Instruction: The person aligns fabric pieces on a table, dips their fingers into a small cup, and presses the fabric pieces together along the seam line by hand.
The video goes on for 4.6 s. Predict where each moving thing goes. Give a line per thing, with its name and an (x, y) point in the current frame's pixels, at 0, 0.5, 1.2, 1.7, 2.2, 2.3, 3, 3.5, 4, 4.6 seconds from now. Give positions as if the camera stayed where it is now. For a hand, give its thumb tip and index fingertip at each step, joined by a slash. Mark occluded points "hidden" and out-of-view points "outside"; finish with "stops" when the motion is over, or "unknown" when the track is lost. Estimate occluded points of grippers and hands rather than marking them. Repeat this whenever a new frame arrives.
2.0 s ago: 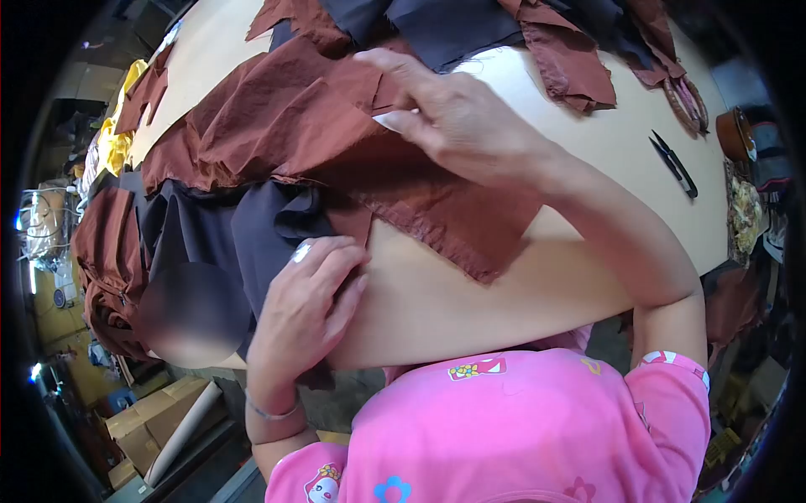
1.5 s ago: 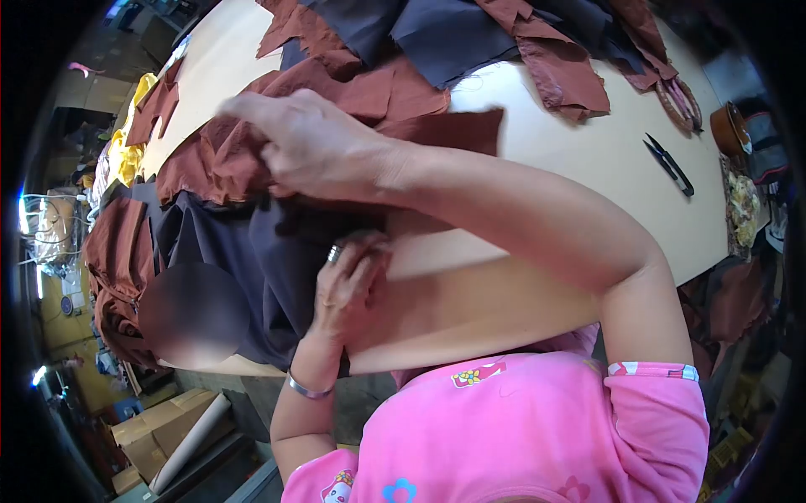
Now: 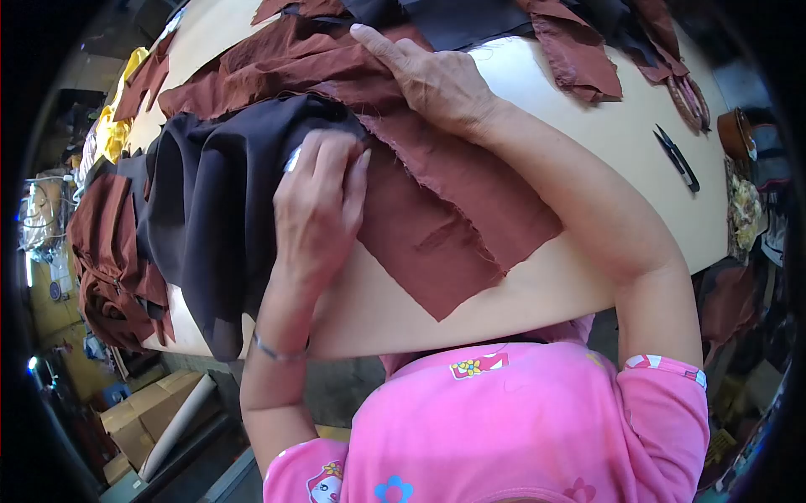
rust-brown seamed fabric piece: (403, 163) (407, 150) (420, 150) (425, 149) (432, 163) (436, 160) (440, 164) (435, 168) (438, 182) (434, 181)
dark navy fabric piece: (224, 195) (232, 193) (248, 195) stops
left hand: (361, 156)/(352, 150) (391, 156)/(365, 106) (411, 210)/(429, 188) (417, 235)/(452, 212) (431, 260)/(467, 231) (432, 262)/(466, 229) (439, 270)/(482, 240) (436, 261)/(465, 221) (418, 254)/(446, 224) (419, 253)/(444, 218)
right hand: (406, 66)/(359, 27) (426, 60)/(413, 1) (458, 119)/(428, 50) (508, 182)/(486, 112) (529, 208)/(515, 142) (532, 211)/(520, 144) (536, 213)/(527, 161) (485, 285)/(459, 272) (494, 302)/(470, 298) (492, 159)/(465, 92)

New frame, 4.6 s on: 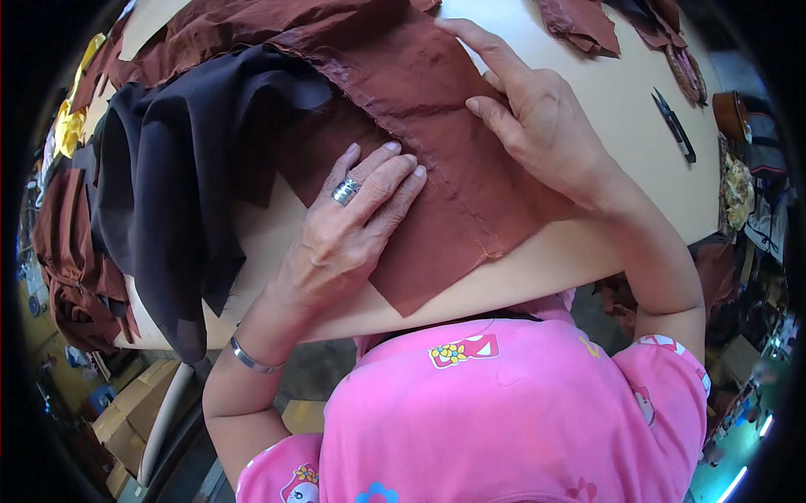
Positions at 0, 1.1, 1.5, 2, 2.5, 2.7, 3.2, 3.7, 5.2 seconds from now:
rust-brown seamed fabric piece: (403, 128) (404, 124) (403, 123) (403, 119) (403, 119) (408, 122) (403, 119) (395, 117) (375, 130)
left hand: (386, 217)/(415, 173) (366, 197)/(397, 150) (360, 198)/(418, 153) (354, 180)/(400, 142) (344, 172)/(395, 129) (350, 169)/(392, 117) (341, 153)/(383, 116) (335, 143)/(362, 95) (310, 7)/(302, 2)
right hand: (475, 103)/(445, 23) (460, 75)/outside (453, 61)/outside (454, 60)/outside (431, 51)/outside (406, 113)/(373, 0) (447, 99)/outside (421, 34)/outside (384, 124)/(368, 101)

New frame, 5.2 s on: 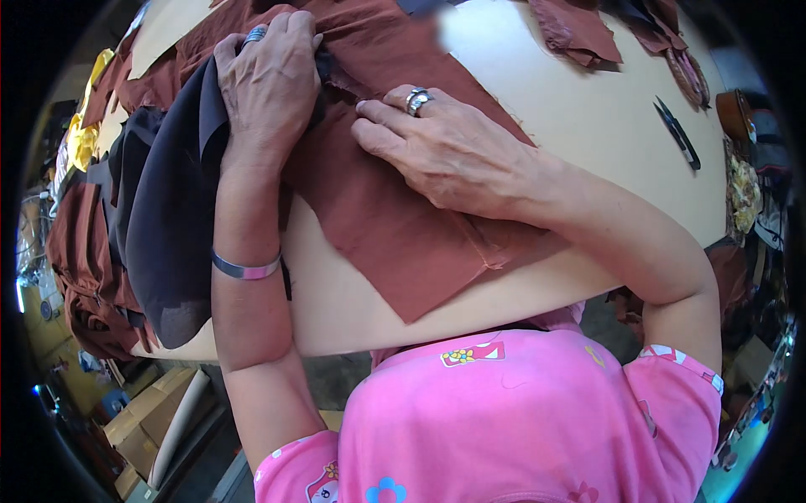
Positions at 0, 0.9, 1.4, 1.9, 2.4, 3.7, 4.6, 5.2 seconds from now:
rust-brown seamed fabric piece: (384, 157) (374, 159) (370, 155) (370, 151) (383, 130) (367, 114) (377, 135) (369, 107)
dark navy fabric piece: (183, 189) (182, 193) (183, 191) (184, 187) (169, 204) (176, 187) (170, 191) (167, 195)
left hand: (315, 36)/(306, 30) (314, 34)/(302, 37) (317, 33)/(304, 35) (323, 36)/(313, 32) (328, 51)/(314, 35) (333, 63)/(318, 33) (353, 93)/(328, 35) (316, 66)/(310, 31)
right hand: (392, 152)/(376, 130) (377, 142)/(356, 119) (393, 135)/(357, 109) (371, 133)/(351, 109) (487, 261)/(447, 232) (419, 190)/(355, 150) (444, 255)/(383, 244) (421, 204)/(353, 169)

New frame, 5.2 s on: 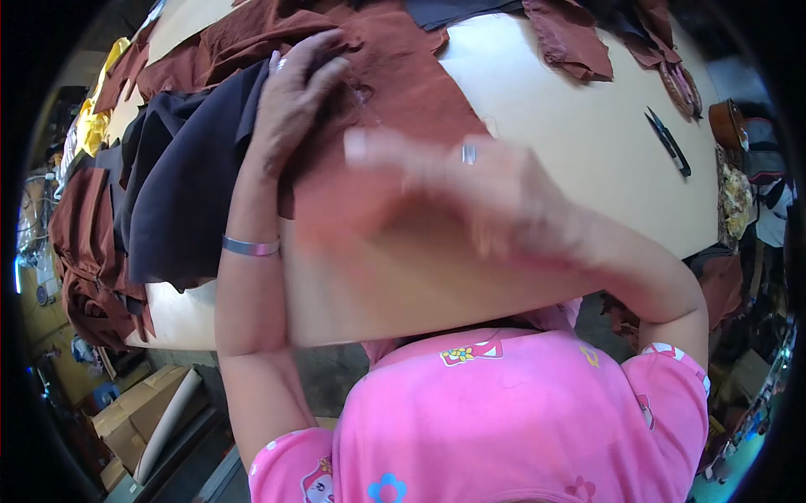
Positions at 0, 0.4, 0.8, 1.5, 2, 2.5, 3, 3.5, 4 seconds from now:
rust-brown seamed fabric piece: (384, 107) (379, 46) (380, 98) (368, 127) (408, 131) (391, 141) (396, 143) (398, 144) (394, 156)
dark navy fabric piece: (191, 170) (212, 180) (188, 147) (176, 179) (224, 151) (207, 159) (205, 154) (207, 151) (220, 123)
left hand: (336, 68)/(332, 36) (410, 214)/(396, 162) (273, 140)/(272, 133) (309, 42)/(295, 37) (381, 124)/(367, 108) (351, 63)/(330, 29) (362, 70)/(349, 41) (354, 74)/(346, 41) (364, 106)/(350, 48)
right hand: (428, 191)/(372, 154) outside (460, 162)/(384, 141) (423, 269)/(361, 255) (433, 279)/(376, 256) (422, 262)/(372, 240) (422, 260)/(383, 249) (435, 264)/(377, 255) (457, 277)/(411, 244)

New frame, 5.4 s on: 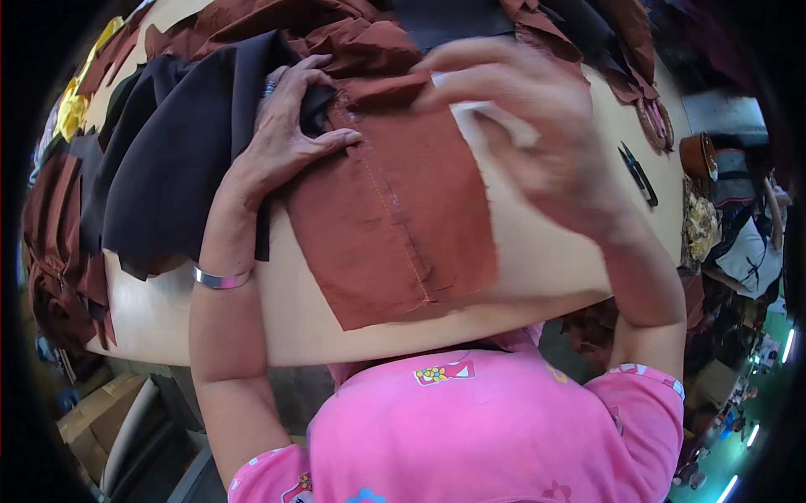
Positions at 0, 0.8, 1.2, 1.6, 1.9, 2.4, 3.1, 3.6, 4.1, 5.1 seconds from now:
rust-brown seamed fabric piece: (384, 182) (376, 182) (373, 184) (373, 180) (381, 186) (380, 177) (370, 161) (383, 170) (373, 173) (382, 177)
dark navy fabric piece: (183, 151) (176, 167) (180, 164) (179, 170) (180, 167) (181, 157) (195, 129) (174, 157) (167, 172) (162, 174)
left hand: (351, 136)/(330, 83) (318, 97)/(325, 79) (319, 97)/(325, 77) (317, 103)/(319, 83) (314, 104)/(321, 72) (309, 101)/(311, 82) (300, 105)/(308, 84) (314, 105)/(312, 91) (305, 107)/(307, 82) (282, 120)/(274, 113)
right hand: (470, 108)/(442, 95) (378, 109)/(346, 105) (405, 167)/(367, 168) (430, 242)/(402, 237) (445, 273)/(410, 253) (671, 150)/(665, 113) (716, 139)/(699, 151) (663, 96)/(663, 83) (371, 106)/(342, 90) (384, 120)/(348, 123)

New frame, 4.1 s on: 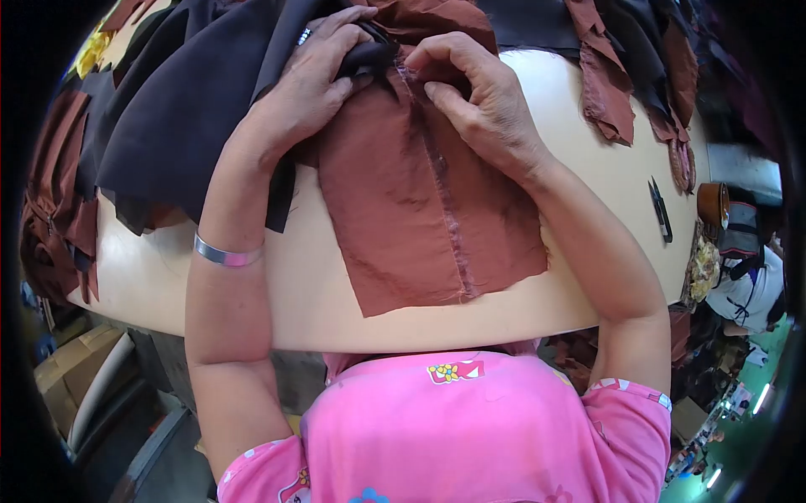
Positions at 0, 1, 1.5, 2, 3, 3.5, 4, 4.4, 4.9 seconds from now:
rust-brown seamed fabric piece: (422, 157) (430, 163) (423, 176) (429, 183) (420, 173) (399, 145) (424, 158) (422, 174) (423, 173)
dark navy fabric piece: (189, 113) (182, 114) (178, 119) (184, 120) (190, 111) (205, 72) (194, 88) (183, 118) (180, 116)
left hand: (359, 72)/(370, 46) (332, 80)/(323, 71) (335, 79)/(323, 66) (334, 77)/(322, 70) (335, 82)/(323, 68) (314, 84)/(311, 55) (330, 83)/(327, 63) stops
right hand: (436, 88)/(411, 63) (446, 105)/(408, 99) (469, 164)/(428, 162) (478, 283)/(461, 269) (462, 241)/(448, 221) (744, 206)/(738, 209) (734, 175)/(727, 169) (452, 149)/(409, 134) (479, 311)/(452, 302)

